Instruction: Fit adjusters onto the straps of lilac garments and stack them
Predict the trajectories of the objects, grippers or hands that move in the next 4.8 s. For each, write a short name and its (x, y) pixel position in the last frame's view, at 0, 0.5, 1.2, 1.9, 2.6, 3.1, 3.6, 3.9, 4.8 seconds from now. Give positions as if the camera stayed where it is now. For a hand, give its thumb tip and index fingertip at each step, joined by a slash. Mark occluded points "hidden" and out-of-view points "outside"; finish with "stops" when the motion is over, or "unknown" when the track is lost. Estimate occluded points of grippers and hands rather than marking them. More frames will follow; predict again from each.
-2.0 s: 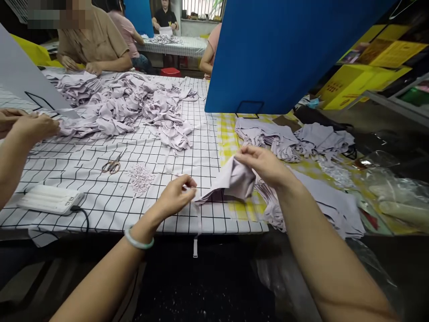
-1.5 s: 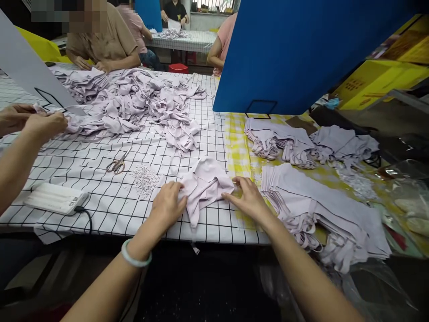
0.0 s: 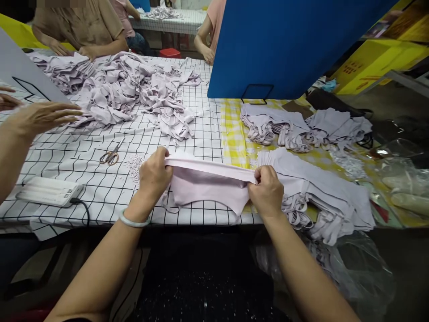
lilac strappy garment: (209, 183) (208, 185) (205, 200) (217, 186) (208, 190) (206, 192) (205, 195) (202, 193) (206, 194)
left hand: (166, 167)/(171, 160) (160, 178)/(162, 158) (173, 192)/(166, 175) (179, 215)/(180, 191) (202, 211)/(208, 211) (240, 227)/(253, 225) (250, 233)/(254, 234) (249, 228)/(252, 235) (224, 226)/(226, 230)
right hand: (255, 180)/(253, 181) (258, 188)/(258, 180) (237, 188)/(241, 187) (187, 187)/(183, 173) (241, 235)/(241, 234) (259, 263)/(254, 247) (257, 207)/(251, 191) (239, 177)/(237, 175) (227, 232)/(227, 236)

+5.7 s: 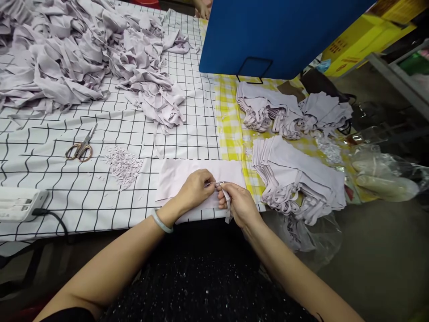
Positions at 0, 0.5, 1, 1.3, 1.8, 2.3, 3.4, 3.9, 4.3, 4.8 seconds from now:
lilac strappy garment: (204, 176) (203, 175) (202, 175) (203, 181) (202, 187) (204, 186) (204, 189) (209, 195) (205, 206) (199, 200)
left hand: (213, 184)/(215, 188) (213, 184)/(214, 188) (214, 183)/(215, 188) (218, 195)/(221, 184) (173, 198)/(160, 171) (167, 183)/(161, 178) (159, 179)/(161, 172) (182, 241)/(181, 238) (169, 254)/(178, 233) (186, 238)/(192, 238)
right hand: (221, 185)/(218, 189) (221, 184)/(218, 188) (217, 185)/(218, 194) (232, 209)/(230, 220) (235, 190)/(235, 187) (254, 180)/(252, 178) (239, 171)/(241, 169) (197, 228)/(179, 219) (180, 254)/(172, 254) (187, 187)/(187, 187)

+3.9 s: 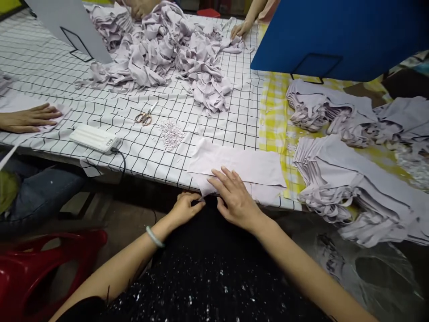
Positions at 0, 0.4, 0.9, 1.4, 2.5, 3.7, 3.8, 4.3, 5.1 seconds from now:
lilac strappy garment: (239, 171) (235, 173) (231, 167) (229, 165) (234, 168) (235, 165) (235, 164) (233, 168) (237, 165)
left hand: (203, 207)/(202, 206) (194, 206)/(203, 193) (212, 196)/(215, 201) (198, 168)/(204, 177) (210, 182)/(217, 182) (215, 170)/(216, 174) (215, 169)/(216, 173) (214, 174)/(217, 172) (200, 148)/(197, 146)
right hand: (221, 196)/(208, 180) (203, 209)/(195, 206) (223, 151)/(221, 156) (206, 164)/(198, 176) (219, 190)/(216, 203) (219, 170)/(217, 177) (219, 172)/(217, 178) (217, 181)/(214, 190) (278, 154)/(282, 158)

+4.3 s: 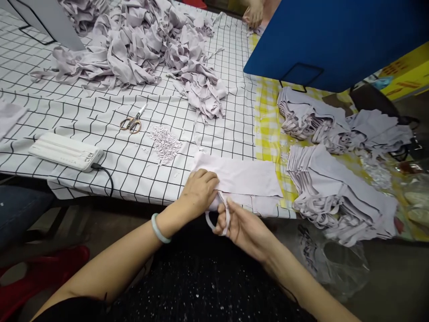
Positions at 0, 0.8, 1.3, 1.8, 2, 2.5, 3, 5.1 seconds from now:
lilac strappy garment: (239, 182) (260, 178) hidden (409, 182) (413, 179) (392, 182) outside hidden
left hand: (217, 188)/(220, 185) (202, 162)/(199, 160) (401, 163)/(360, 150) (335, 148)/(329, 141) (340, 145)/(345, 138) (339, 165)/(341, 154) (358, 177)/(348, 168) (274, 143)/(244, 88)
right hand: (223, 199)/(221, 209) (280, 166)/(282, 169) outside (421, 193)/(401, 196) (420, 192)/(418, 188) (380, 185)/(374, 176) (343, 198)/(332, 202) outside/(381, 6)

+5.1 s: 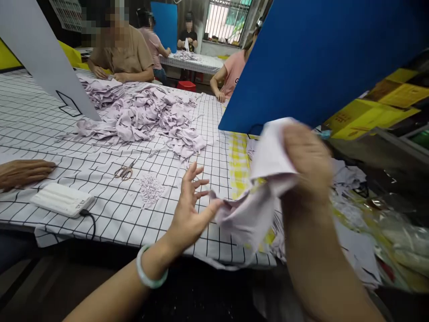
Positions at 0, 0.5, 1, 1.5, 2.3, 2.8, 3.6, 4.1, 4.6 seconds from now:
lilac strappy garment: (261, 186) (227, 212) (237, 225) (254, 290) (211, 223) (206, 229) (222, 225) (213, 221) (218, 227)
left hand: (219, 197)/(197, 161) (205, 206)/(215, 194) (212, 189)/(219, 186) (151, 248)/(168, 226) (166, 218)/(172, 195) (177, 205)/(180, 208) (187, 217)/(194, 201) (239, 256)/(251, 257) (247, 273)/(252, 268)
right hand: (277, 131)/(253, 130) (238, 236)/(240, 231) (266, 235)/(267, 224) (345, 304)/(326, 273) (255, 227)/(251, 208) (233, 217)/(233, 205) (255, 212)/(258, 201) (243, 271)/(236, 267) outside

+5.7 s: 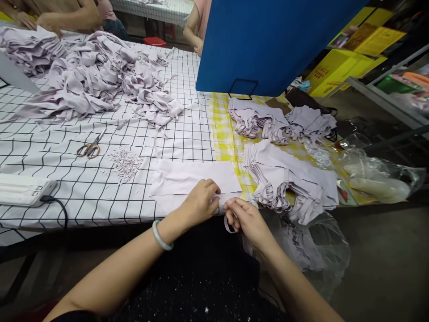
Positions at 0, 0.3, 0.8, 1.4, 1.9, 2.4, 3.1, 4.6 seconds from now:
lilac strappy garment: (194, 182) (194, 181) (193, 179) (193, 178) (193, 179) (195, 185) (196, 193) (189, 190)
left hand: (216, 200)/(220, 201) (209, 188)/(213, 192) (210, 186)/(212, 190) (209, 186)/(211, 190) (208, 187)/(211, 189) (224, 188)/(228, 173) (158, 224)/(175, 217) (170, 217)/(171, 219)
right hand: (226, 201)/(224, 211) (218, 193)/(216, 199) (216, 187)/(214, 192) (214, 188)/(214, 195) (214, 188)/(215, 192) (224, 229)/(223, 219) (163, 240)/(164, 243) (170, 220)/(174, 232)

